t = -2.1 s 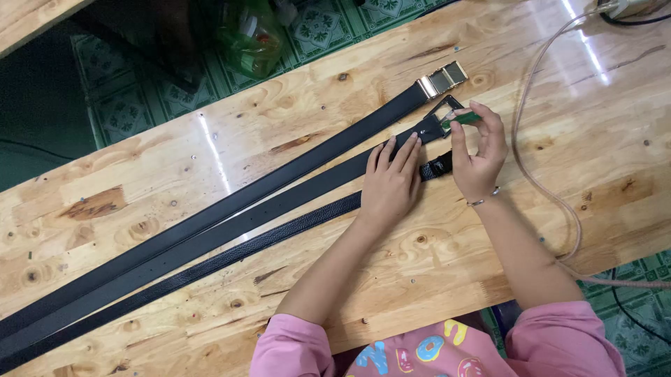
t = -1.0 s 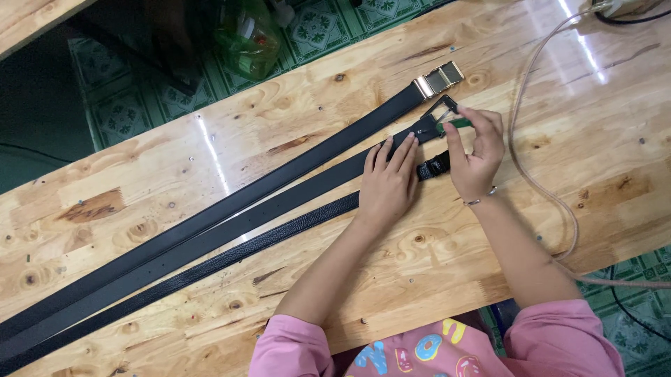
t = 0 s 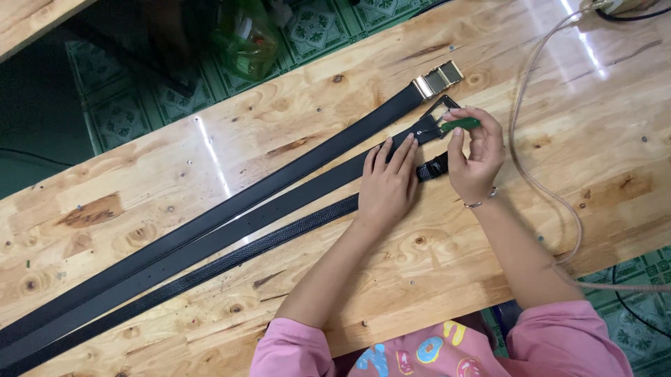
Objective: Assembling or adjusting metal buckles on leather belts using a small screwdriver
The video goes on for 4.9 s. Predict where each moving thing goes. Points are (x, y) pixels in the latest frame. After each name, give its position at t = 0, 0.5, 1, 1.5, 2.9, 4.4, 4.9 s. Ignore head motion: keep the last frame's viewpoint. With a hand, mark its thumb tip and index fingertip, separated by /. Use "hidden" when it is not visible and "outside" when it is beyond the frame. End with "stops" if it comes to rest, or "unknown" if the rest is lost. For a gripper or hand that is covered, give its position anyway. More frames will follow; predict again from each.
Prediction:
small green-handled screwdriver: (456, 125) (452, 127) (452, 121) (449, 117) (456, 128) (465, 117) (485, 110)
black belt with dark pin buckle: (250, 222) (249, 223) (249, 224) (248, 223) (251, 223) (267, 218) (275, 215)
right hand: (457, 127)/(470, 110) (451, 129)/(461, 111) (473, 156)/(460, 99) (453, 130)/(458, 93) (448, 125)/(457, 106) (453, 120)/(477, 94) (474, 115)/(508, 83)

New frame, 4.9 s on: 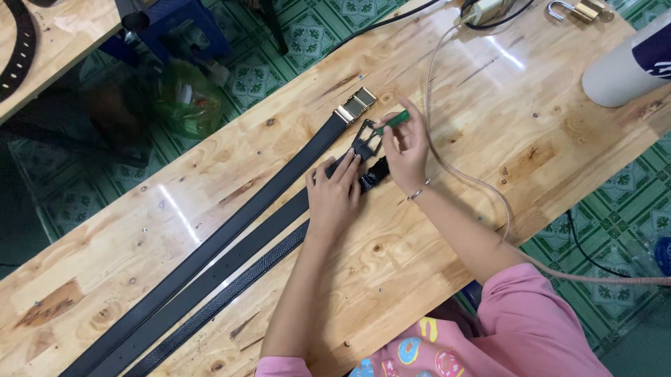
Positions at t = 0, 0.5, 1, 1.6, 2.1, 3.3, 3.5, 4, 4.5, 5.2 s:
small green-handled screwdriver: (394, 121) (406, 114) (406, 116) (407, 117) (406, 118) (404, 117) (403, 118) (402, 119) (401, 119) (396, 121)
black belt with dark pin buckle: (235, 258) (247, 244) (242, 250) (238, 253) (242, 249) (222, 264) (221, 267) (212, 276) stops
left hand: (355, 174)/(359, 156) (354, 156)/(353, 151) (355, 153)/(348, 156) (356, 155)/(350, 156) (357, 154)/(351, 157) (355, 156)/(351, 154) (354, 154)/(351, 154) (355, 154)/(347, 158) stops
right hand: (387, 127)/(403, 96) (402, 117)/(419, 93) (403, 119)/(420, 95) (402, 120)/(421, 95) (402, 120)/(419, 96) (399, 121)/(414, 97) (399, 121)/(414, 98) (399, 122)/(413, 99) (397, 122)/(411, 99) (393, 124)/(405, 102)

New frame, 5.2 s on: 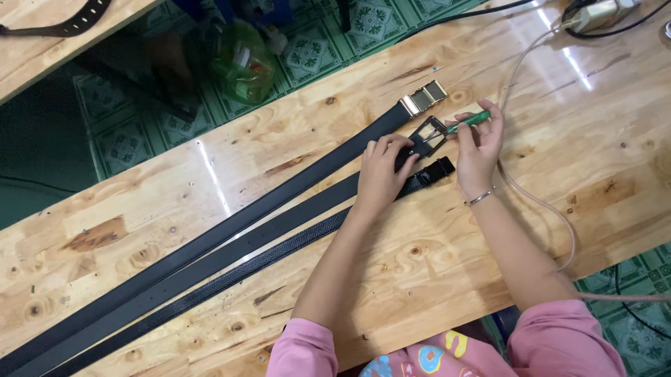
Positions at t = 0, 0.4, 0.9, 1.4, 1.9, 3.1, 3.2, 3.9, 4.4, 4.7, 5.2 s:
small green-handled screwdriver: (465, 123) (466, 123) (466, 122) (467, 122) (469, 122) (487, 125) (488, 124) (445, 139) (449, 138) stops
left hand: (417, 155)/(409, 149) (414, 151)/(406, 153) (416, 155)/(410, 150) (418, 152)/(406, 155) (416, 153)/(408, 154) (414, 151)/(403, 156) (414, 151)/(404, 155) (421, 161)/(407, 140) (399, 157)/(416, 131) (414, 160)/(411, 142) (421, 163)/(404, 148)
right hand: (462, 125)/(482, 103) (461, 124)/(481, 103) (460, 125)/(481, 103) (462, 126)/(483, 103) (464, 127)/(486, 103) (481, 125)/(506, 106) (482, 125)/(508, 105) (427, 151)/(427, 134) (422, 164)/(427, 131) (431, 150)/(433, 134) (431, 150)/(432, 134)

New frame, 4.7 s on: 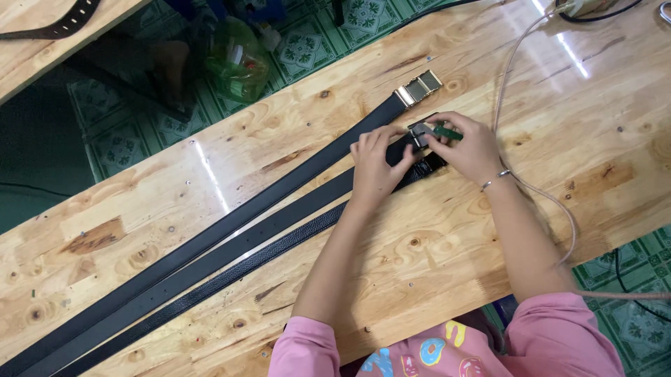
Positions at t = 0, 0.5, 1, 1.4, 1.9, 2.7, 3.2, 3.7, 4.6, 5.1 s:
small green-handled screwdriver: (446, 132) (445, 132) (445, 133) (444, 133) (442, 141) stops
left hand: (410, 150)/(406, 132) (417, 154)/(400, 138) (417, 148)/(399, 134) (417, 155)/(401, 139) (416, 154)/(399, 140) (413, 153)/(405, 133) (392, 145)/(404, 129) (393, 134)/(391, 135) (407, 144)/(416, 132) (398, 145)/(406, 138)
right hand: (427, 139)/(428, 123) (427, 140)/(427, 124) (427, 140)/(426, 125) (427, 139)/(426, 125) (421, 143)/(416, 138) stops

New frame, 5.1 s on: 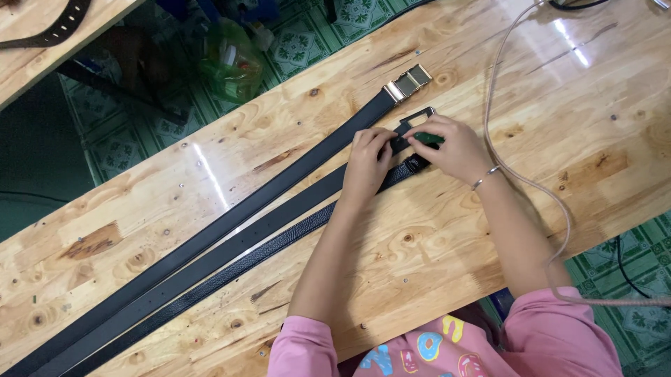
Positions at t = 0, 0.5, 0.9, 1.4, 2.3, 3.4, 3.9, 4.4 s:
small green-handled screwdriver: (427, 137) (442, 139) (427, 149) (425, 139) (410, 149) (412, 157) (415, 138) (414, 141)
tiny metal screw: hidden hidden (406, 157) (399, 141) hidden hidden hidden hidden
right hand: (410, 142)/(410, 136) (426, 162)/(424, 150) (409, 165)/(411, 153) (401, 142)/(402, 138) (402, 141)/(404, 138) (400, 150)/(405, 151) (399, 142)/(399, 138) (398, 141)/(397, 139)

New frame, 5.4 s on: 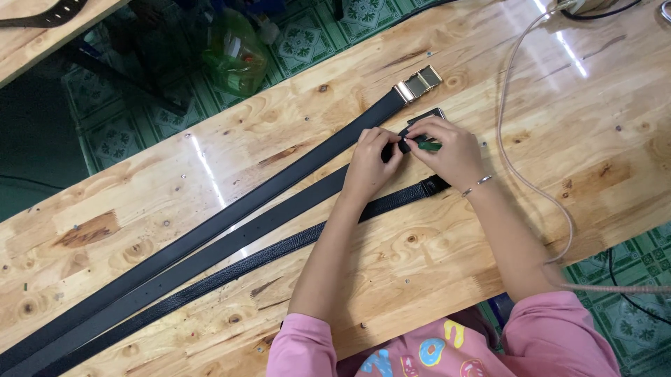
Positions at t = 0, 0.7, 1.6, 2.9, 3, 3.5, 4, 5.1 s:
left hand: (395, 145)/(400, 142) (401, 143)/(405, 141) (407, 143)/(404, 141) (404, 148)/(407, 136) (408, 144)/(399, 136) (400, 148)/(409, 142) (413, 146)/(404, 132) (405, 143)/(407, 138)

